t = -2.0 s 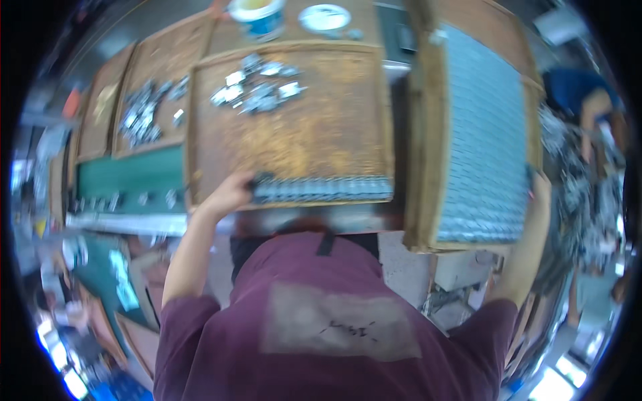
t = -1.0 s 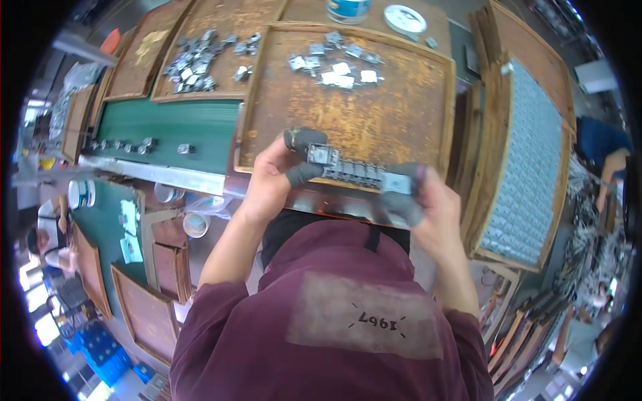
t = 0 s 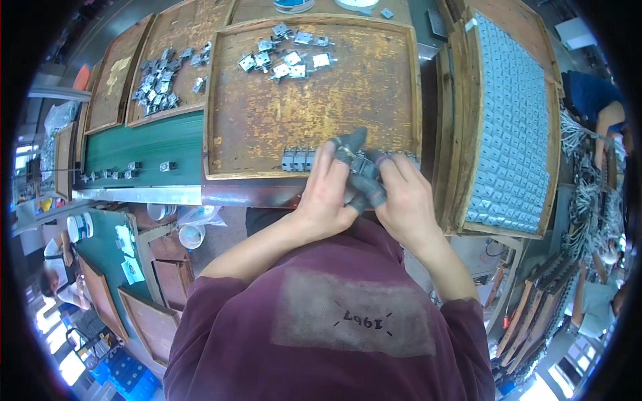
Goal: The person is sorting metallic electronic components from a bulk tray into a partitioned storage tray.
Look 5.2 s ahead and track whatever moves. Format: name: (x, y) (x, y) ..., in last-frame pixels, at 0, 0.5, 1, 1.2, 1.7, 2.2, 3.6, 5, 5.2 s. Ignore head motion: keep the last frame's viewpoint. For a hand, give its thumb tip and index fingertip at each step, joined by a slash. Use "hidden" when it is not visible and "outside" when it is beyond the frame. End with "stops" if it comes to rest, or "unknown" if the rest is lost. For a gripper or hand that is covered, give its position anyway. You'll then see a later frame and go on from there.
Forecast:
metal switch body: (358, 164) (391, 182) (253, 145) (264, 159) (279, 160) stops
square gray switch cover: (368, 170) (399, 188) (251, 149) (263, 164) (277, 163) (277, 163) (277, 163) hidden hidden
metal switch body: (167, 166) (167, 166) (167, 166) (167, 166) (177, 164) (264, 151) (350, 188) (266, 161) (266, 161)
square gray switch cover: hidden hidden hidden hidden (555, 164) (359, 162) (362, 192) (268, 162) (268, 162)
square gray switch cover: hidden hidden hidden hidden hidden hidden hidden (559, 181) (538, 168)
left hand: (364, 192)/(363, 145) (383, 210)/(390, 164) (238, 159)/(249, 134) (253, 169)/(271, 149) (176, 160)/(166, 155) (255, 163)/(252, 136) (352, 205)/(357, 159) (238, 85)/(239, 67) (242, 78)/(245, 64)
right hand: (374, 181)/(381, 162) (372, 198)/(382, 182) (554, 176)/(555, 179) (544, 169)/(542, 166) (560, 168)/(557, 153) (348, 173)/(355, 145) (339, 206)/(354, 188) (565, 179)/(565, 171) (542, 164)/(541, 151)

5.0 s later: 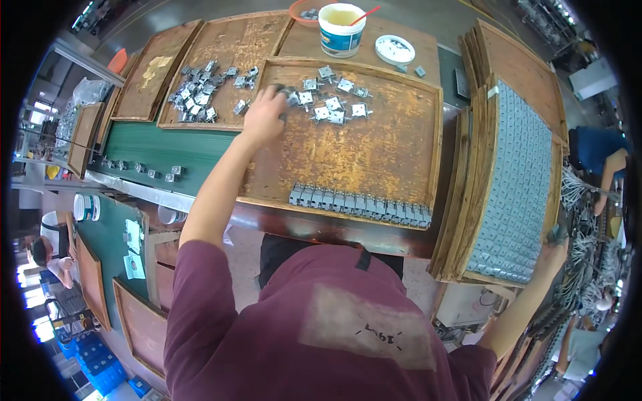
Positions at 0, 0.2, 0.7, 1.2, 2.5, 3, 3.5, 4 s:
metal switch body: (292, 98) (292, 98) (330, 168) (388, 213) (274, 182) (288, 193) stops
square gray switch cover: (555, 235) (534, 224) (402, 209) (400, 218) (275, 186) (287, 195) stops
metal switch body: (171, 177) (171, 177) (171, 177) (171, 177) (171, 177) (171, 177) (198, 175) (309, 195)
square gray switch cover: hidden hidden hidden hidden hidden (556, 240) (466, 203) (376, 215)
left hand: (277, 117)/(280, 101) (280, 111)/(285, 98) (329, 180)/(330, 149) (373, 228)/(391, 200) (253, 181)/(270, 172) (214, 162)/(212, 151) (201, 173)/(198, 168) (307, 199)/(306, 167)
right hand: (559, 233)/(561, 225) (538, 221)/(539, 209) (398, 218)/(407, 195) (400, 225)/(406, 211) (538, 241)/(539, 240) (559, 241)/(560, 232) (470, 201)/(472, 186) (372, 223)/(377, 203)

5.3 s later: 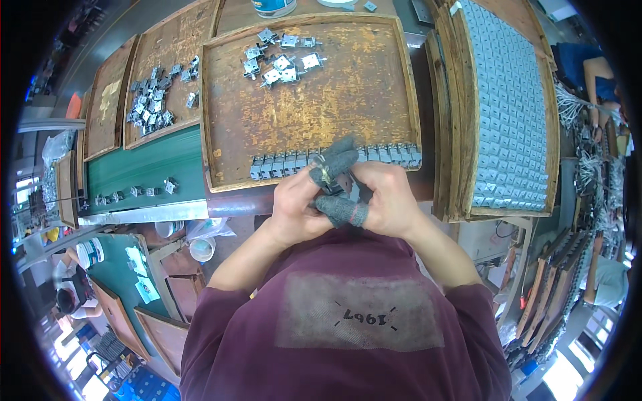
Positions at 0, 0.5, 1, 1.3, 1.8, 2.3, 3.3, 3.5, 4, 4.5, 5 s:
metal switch body: (339, 184) (217, 163) (244, 172) stops
square gray switch cover: (351, 188) (219, 168) (244, 174) (244, 174) (244, 174) (244, 174) (244, 174) (244, 174) (244, 174) hidden hidden
metal switch body: (171, 186) (171, 186) (171, 186) (168, 188) (159, 177) (257, 155) (320, 154) (320, 165) (302, 187) (226, 167) (229, 168)
square gray switch cover: hidden hidden hidden (546, 146) (415, 139) (353, 157) (340, 160) (341, 170) (323, 186) (226, 171) (227, 173)
left hand: (346, 203)/(344, 157) (209, 170)/(213, 147) (221, 170)/(226, 150) (185, 189)/(173, 185) (173, 169)/(173, 161) (290, 161)/(287, 132) (339, 174)/(326, 126) (339, 183)/(326, 129) (325, 197)/(309, 147) (214, 178)/(226, 159) (215, 183)/(225, 162)
right hand: (330, 204)/(346, 186) (553, 177)/(555, 180) (557, 179)/(556, 177) (544, 150)/(546, 133) (403, 136)/(404, 116) (346, 167)/(354, 140) (352, 165)/(352, 143) (324, 190)/(339, 160) (300, 202)/(318, 182) (453, 133)/(457, 122) (537, 65)/(538, 68)

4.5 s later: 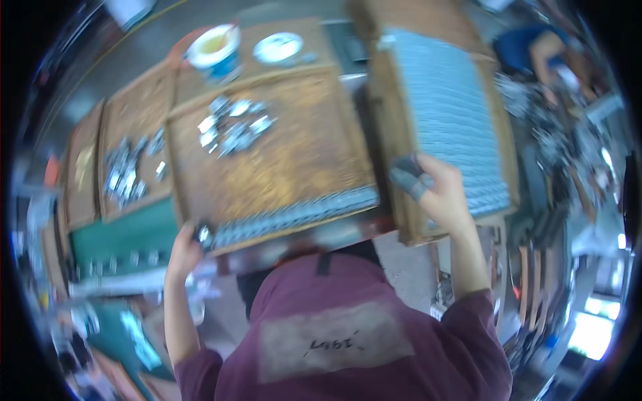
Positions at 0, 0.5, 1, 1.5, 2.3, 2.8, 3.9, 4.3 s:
metal switch body: hidden hidden hidden (161, 260) (280, 209) (285, 214) (198, 233) (204, 243)
square gray switch cover: hidden hidden (491, 62) (434, 92) (303, 204) (301, 216) (199, 238) (205, 246)
left hand: (194, 244)/(202, 225) (196, 247)/(202, 226) (156, 249)/(148, 241) (163, 257)/(163, 253) (284, 225)/(279, 192) (308, 228)/(280, 178) (190, 245)/(200, 231) (195, 254)/(200, 225)
right hand: (400, 175)/(404, 162) (482, 73)/(484, 75) (490, 58)/(486, 53) (438, 91)/(431, 74) (314, 207)/(304, 189) (295, 229)/(304, 205) (498, 74)/(500, 76) (475, 64)/(480, 70)

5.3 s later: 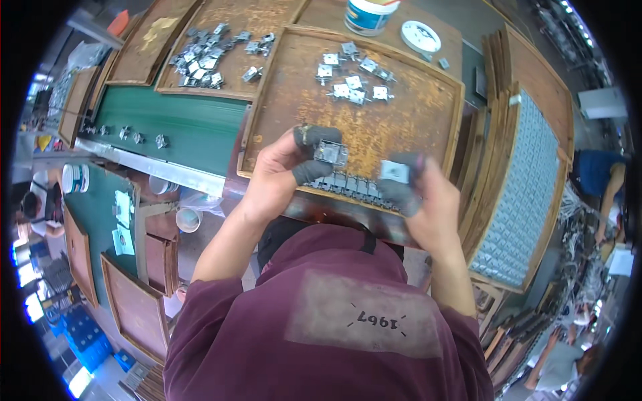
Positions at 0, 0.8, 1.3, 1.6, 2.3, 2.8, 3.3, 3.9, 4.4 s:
metal switch body: (331, 153) (376, 167) (355, 187) (264, 147) (246, 155) (250, 160) stops
square gray switch cover: (394, 172) (387, 172) (365, 190) (267, 153) (247, 159) (248, 161) stops
metal switch body: (162, 141) (162, 141) (162, 141) (162, 141) (162, 141) (162, 141) (178, 142) (384, 178) (420, 181)
square gray switch cover: hidden hidden hidden hidden hidden (570, 171) (519, 159) (410, 188) (425, 189)
left hand: (325, 168)/(330, 133) (364, 193)/(376, 151) (363, 204)/(370, 156) (269, 157)/(270, 139) (234, 172)/(252, 152) (250, 171)/(263, 145) (184, 144)/(180, 139) (370, 190)/(380, 160) (401, 193)/(415, 168)
right hand: (390, 183)/(398, 162) (390, 184)/(393, 169) (346, 203)/(356, 186) (413, 184)/(417, 154) (555, 167)/(554, 167) (567, 158)/(567, 157) (523, 157)/(521, 144) (401, 195)/(415, 178) (425, 202)/(429, 187)

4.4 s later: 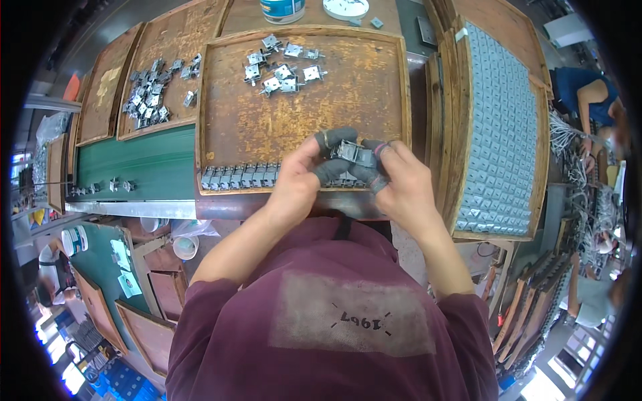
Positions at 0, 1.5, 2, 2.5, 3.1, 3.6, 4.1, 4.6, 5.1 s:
metal switch body: (349, 151) (397, 152) (405, 151) stops
square gray switch cover: (365, 157) (400, 156) (405, 154) stops
metal switch body: (271, 85) (271, 85) (271, 85) (285, 101) (320, 81) (363, 136) (358, 144) (357, 153) (383, 170)
square gray switch cover: hidden hidden (550, 113) (494, 133) (444, 150) (403, 154) (410, 169) (401, 175) (393, 177)
left hand: (345, 169)/(353, 138) (380, 165)/(382, 149) (329, 110)/(330, 94) (288, 115)/(290, 98) (317, 105)/(319, 92) (364, 158)/(362, 120) (356, 133)/(372, 124) (363, 172)/(366, 133) (375, 186)/(389, 158)
right hand: (378, 170)/(376, 153) (548, 107)/(548, 110) (550, 110)/(550, 107) (501, 122)/(497, 111) (443, 150)/(447, 133) (397, 170)/(412, 141) (400, 182)/(408, 159) (395, 184)/(406, 165) (396, 188)/(403, 170)

